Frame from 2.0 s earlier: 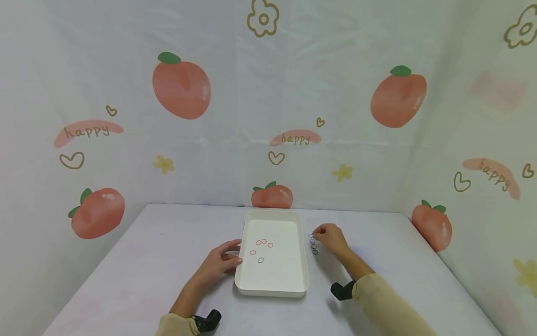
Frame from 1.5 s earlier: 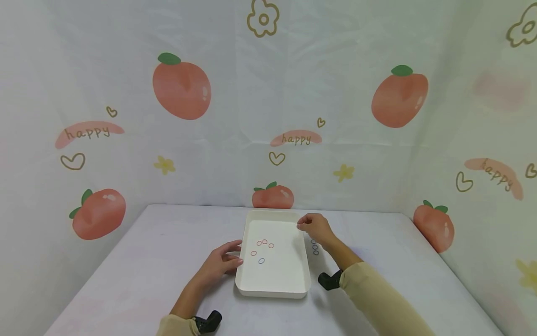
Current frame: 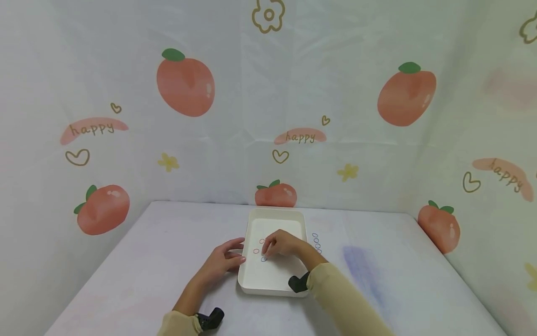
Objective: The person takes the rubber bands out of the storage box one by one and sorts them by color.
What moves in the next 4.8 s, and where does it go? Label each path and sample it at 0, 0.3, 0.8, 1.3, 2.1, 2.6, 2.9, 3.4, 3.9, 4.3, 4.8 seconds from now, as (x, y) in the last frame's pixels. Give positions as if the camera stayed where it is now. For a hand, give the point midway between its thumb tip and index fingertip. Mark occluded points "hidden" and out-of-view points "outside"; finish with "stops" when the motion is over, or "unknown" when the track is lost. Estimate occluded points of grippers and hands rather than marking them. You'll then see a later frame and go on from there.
blue rubber band: (263, 259) (263, 259) (265, 259) (267, 254) (295, 238) (316, 246) (319, 254) stops
right hand: (262, 257) (261, 259) (264, 261) (265, 256) (291, 240) (313, 247) (318, 256) (320, 258) (321, 251) (317, 239) (300, 226)

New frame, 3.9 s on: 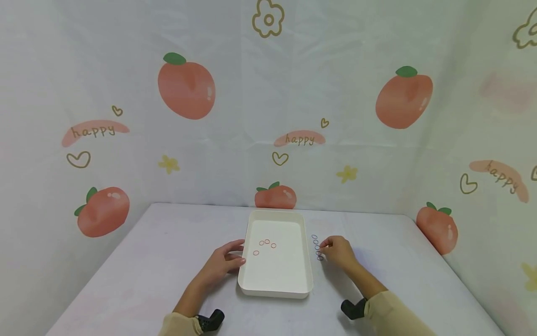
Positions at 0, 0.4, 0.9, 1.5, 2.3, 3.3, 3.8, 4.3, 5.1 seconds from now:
red rubber band: (274, 245) (274, 245) (274, 245) (274, 245) (273, 245) (280, 236) (300, 230) (315, 233) (320, 236)
right hand: (320, 252) (317, 241) (299, 227) (276, 233) (271, 248) (277, 237) (298, 229) (315, 233) (320, 239)

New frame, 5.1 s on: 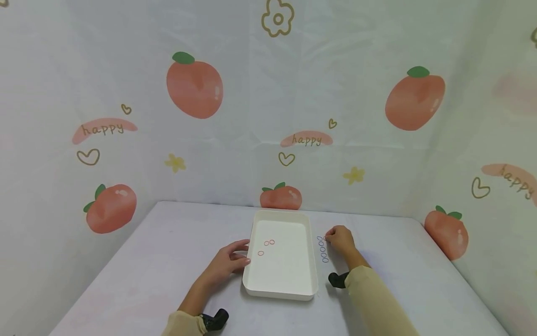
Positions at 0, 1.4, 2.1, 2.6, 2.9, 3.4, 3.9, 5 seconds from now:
red rubber band: (272, 242) (272, 242) (272, 242) (272, 242) (272, 242) (272, 244) (273, 245) (308, 232)
right hand: (326, 240) (312, 223) (280, 228) (269, 241) (269, 243) (269, 246) (271, 246) (305, 233)

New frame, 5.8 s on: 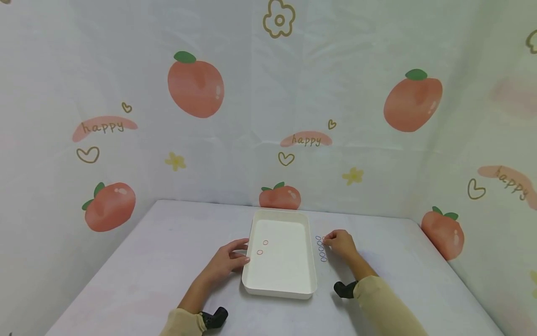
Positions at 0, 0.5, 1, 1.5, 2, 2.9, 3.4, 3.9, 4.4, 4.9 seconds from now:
red rubber band: (265, 243) (265, 243) (265, 243) (265, 243) (265, 243) (265, 243) (265, 243) (266, 244) (267, 246) (277, 237)
right hand: (324, 244) (325, 245) (327, 241) (322, 230) (299, 222) (265, 241) (263, 245) (264, 247) (264, 247) (273, 238)

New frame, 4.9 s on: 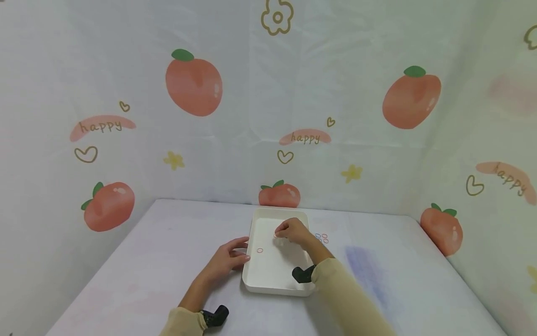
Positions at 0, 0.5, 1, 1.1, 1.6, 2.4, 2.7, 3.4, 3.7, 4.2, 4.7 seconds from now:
red rubber band: (277, 235) (297, 227) (317, 233) (319, 236) (327, 245) stops
right hand: (273, 237) (294, 228) (315, 234) (319, 236) (327, 248) (327, 244) (324, 236) (303, 224) (291, 223) (271, 235) (258, 247)

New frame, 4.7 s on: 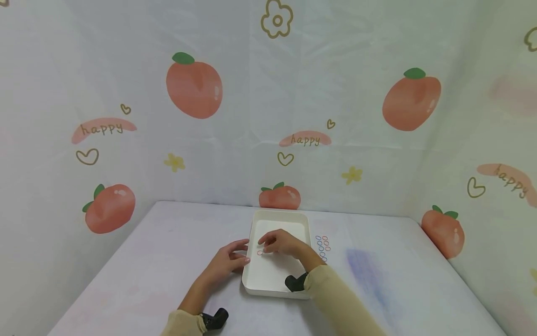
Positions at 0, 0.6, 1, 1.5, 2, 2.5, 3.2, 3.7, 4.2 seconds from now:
red rubber band: (259, 253) (260, 253) (261, 254) (265, 251) (272, 245) (286, 245) (321, 244) (329, 251) (329, 254)
right hand: (258, 249) (258, 255) (259, 257) (262, 253) (268, 248) (283, 246) (320, 244) (328, 252) (328, 254)

